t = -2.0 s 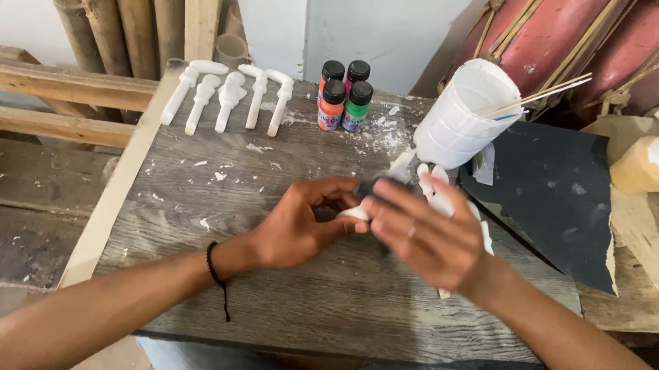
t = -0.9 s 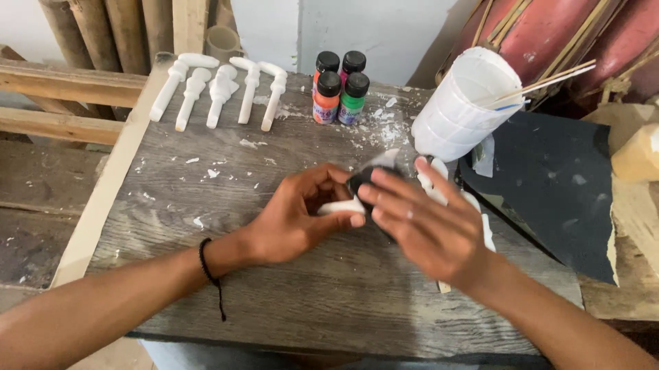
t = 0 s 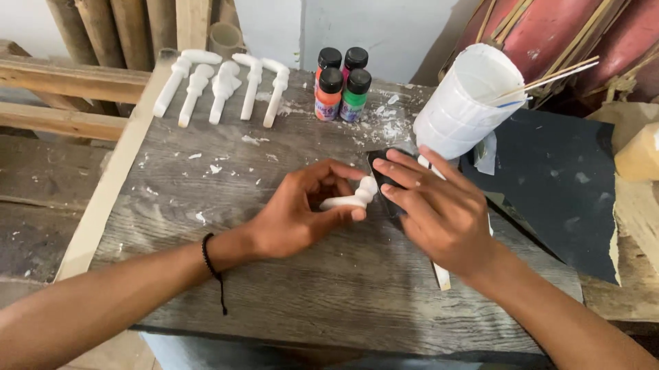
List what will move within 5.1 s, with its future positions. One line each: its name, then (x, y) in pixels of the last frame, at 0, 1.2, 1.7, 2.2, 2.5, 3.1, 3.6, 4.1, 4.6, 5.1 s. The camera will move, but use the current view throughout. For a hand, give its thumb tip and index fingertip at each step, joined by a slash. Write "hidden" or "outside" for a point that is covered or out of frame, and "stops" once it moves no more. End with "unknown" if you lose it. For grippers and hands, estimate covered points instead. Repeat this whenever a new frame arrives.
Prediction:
white carved L-shaped leg piece: (367, 188) (356, 199) (348, 206) (362, 198) (351, 200) (360, 192) (360, 194) (357, 186) (363, 197) (362, 200)
small folded black sandpaper piece: (387, 177) (375, 176) (360, 178) (385, 170) (369, 179) (369, 169) (373, 171) (371, 168) (382, 167) (373, 170)
left hand: (362, 214)/(363, 179) (361, 216)/(361, 185) (359, 222)/(359, 187) (361, 219)/(362, 183) (358, 215)/(352, 184) (358, 210)/(351, 184) (359, 214)/(358, 186) (357, 204)/(352, 177) (361, 223)/(361, 187) (362, 224)/(355, 190)
right hand: (412, 186)/(390, 194) (373, 208)/(367, 200) (372, 223)/(366, 211) (382, 211)/(370, 203) (378, 216)/(367, 207) (384, 197)/(372, 196) (376, 208)/(371, 203) (379, 194)/(373, 201) (381, 207)/(377, 207) (372, 208)/(372, 208)

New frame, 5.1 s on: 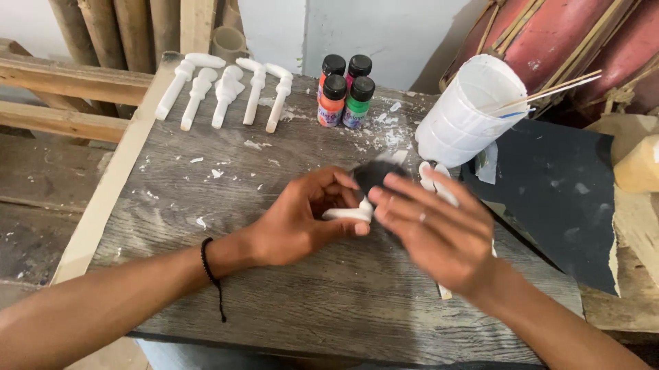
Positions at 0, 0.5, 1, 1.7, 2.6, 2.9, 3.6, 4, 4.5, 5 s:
white carved L-shaped leg piece: (366, 208) (364, 202) (354, 211) (367, 200) (366, 209) (373, 205) (367, 182) (368, 183) (368, 187) (371, 194)
small folded black sandpaper piece: (378, 179) (380, 173) (366, 182) (380, 169) (381, 177) (397, 170) (425, 192) (420, 203) (410, 206) (428, 204)
left hand: (366, 232)/(358, 198) (364, 224)/(360, 191) (362, 228)/(355, 197) (363, 228)/(361, 193) (365, 237)/(358, 200) (366, 241)/(370, 197) (363, 213)/(367, 171) (367, 215)/(368, 171) (364, 215)/(366, 172) (370, 229)/(368, 184)
right hand: (377, 217)/(377, 217) (377, 205)/(372, 211) (378, 220)/(370, 214) (394, 196)/(378, 199) (379, 210)/(375, 213) (397, 200)/(386, 205) (453, 201)/(441, 204) (416, 196)/(420, 173) (414, 188)/(406, 165) (411, 194)/(399, 188)

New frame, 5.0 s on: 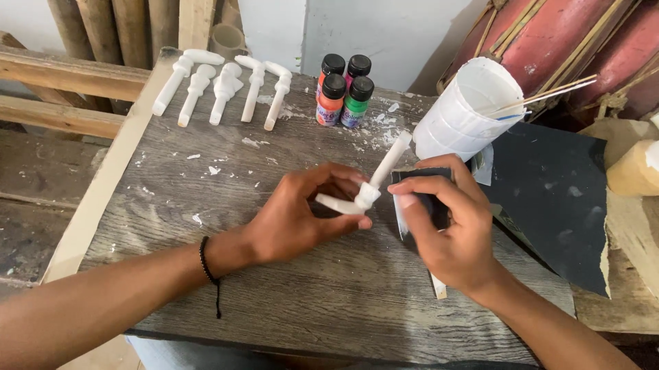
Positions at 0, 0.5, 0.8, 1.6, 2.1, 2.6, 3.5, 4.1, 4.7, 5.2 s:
white carved L-shaped leg piece: (368, 193) (363, 212) (364, 212) (363, 214) (364, 215) (362, 216) (362, 221) (362, 220) (365, 214) (363, 214)
small folded black sandpaper piece: (424, 203) (398, 214) (404, 216) (407, 221) (413, 222) (405, 225) (404, 224) (404, 225) (409, 219) (406, 228)
left hand: (367, 228)/(365, 184) (369, 239)/(366, 197) (368, 239)/(364, 201) (368, 242)/(364, 205) (369, 243)/(364, 205) (370, 242)/(366, 204) (371, 247)/(365, 210) (370, 248)/(365, 210) (368, 247)/(362, 206) (369, 240)/(367, 206)
right hand: (408, 193)/(396, 187) (376, 214)/(380, 196) (377, 208)/(375, 197) (376, 214)/(375, 201) (375, 215)/(376, 205) (372, 218)/(373, 209) (371, 220)/(372, 209) (372, 217)/(373, 207) (377, 208)/(381, 197) (373, 214)/(378, 203)

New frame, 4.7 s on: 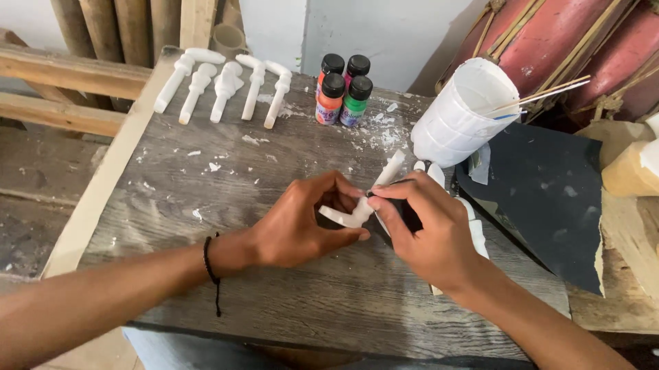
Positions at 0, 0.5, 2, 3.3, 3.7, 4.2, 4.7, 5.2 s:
white carved L-shaped leg piece: (362, 209) (360, 208) (363, 207) (364, 209) (357, 207) (361, 210) (361, 203) (359, 195)
left hand: (365, 241)/(360, 201) (366, 234)/(364, 201) (362, 230)/(363, 199) (362, 230)/(359, 200) (363, 232)/(361, 199) (364, 236)/(361, 200) (366, 230)/(361, 191) (363, 223)/(364, 178)

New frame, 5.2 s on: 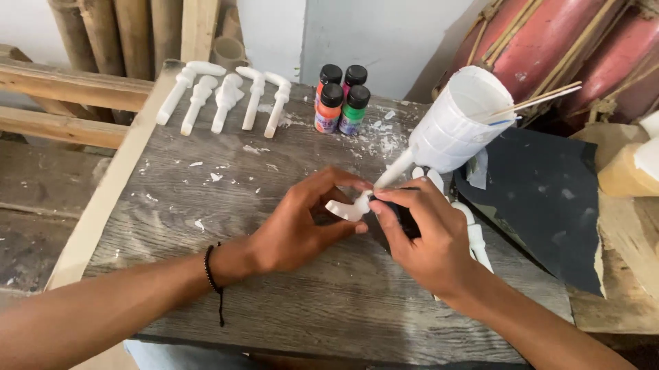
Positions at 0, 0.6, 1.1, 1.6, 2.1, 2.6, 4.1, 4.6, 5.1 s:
small folded black sandpaper piece: (404, 218) (410, 216) (397, 225) (402, 222) (400, 221) (403, 219) (406, 204) (392, 214) (393, 214)
left hand: (366, 230)/(367, 185) (366, 236)/(366, 191) (366, 238)/(364, 194) (368, 238)/(366, 192) (365, 235)/(364, 195) (363, 241)/(363, 201) (356, 226)/(361, 193) stops
right hand: (375, 201)/(377, 193) (380, 197)/(383, 190) (368, 211)/(368, 209) (376, 205)/(378, 204) (371, 208)/(373, 203) (377, 205)/(375, 203) (379, 200)/(396, 184) (366, 211)/(382, 195) (367, 211)/(381, 196)

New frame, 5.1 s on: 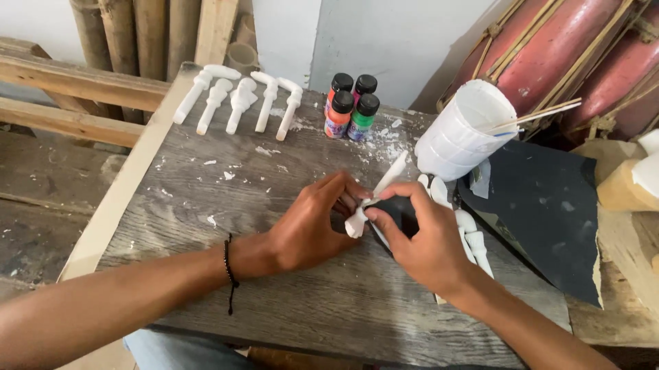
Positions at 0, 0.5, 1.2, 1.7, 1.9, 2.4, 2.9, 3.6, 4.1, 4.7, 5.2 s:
white carved L-shaped leg piece: (361, 210) (364, 212) (362, 216) (364, 214) (362, 214) (363, 220) (362, 220) (363, 218) (364, 214) (371, 202) (374, 195)
small folded black sandpaper piece: (396, 216) (398, 214) (395, 216) (398, 215) (395, 217) (401, 218) (398, 218) (401, 217) (402, 220) (408, 214) (410, 211)
left hand: (360, 228)/(364, 198) (362, 230)/(364, 199) (363, 224)/(364, 200) (363, 227)/(365, 200) (365, 227)/(366, 199) (371, 237)/(367, 204) (368, 236)/(364, 204) (366, 234)/(364, 206) (361, 232)/(362, 202) (375, 229)/(380, 190) (362, 201)/(377, 177)
right hand: (371, 212)/(385, 198) (372, 214)/(388, 196) (370, 214)/(385, 200) (372, 210)/(385, 196) (371, 217)/(385, 203) (374, 218)/(388, 204) (369, 221)/(384, 205) (372, 219)/(386, 204) (378, 213)/(392, 201) (382, 203)/(398, 195) (384, 204)/(400, 195)

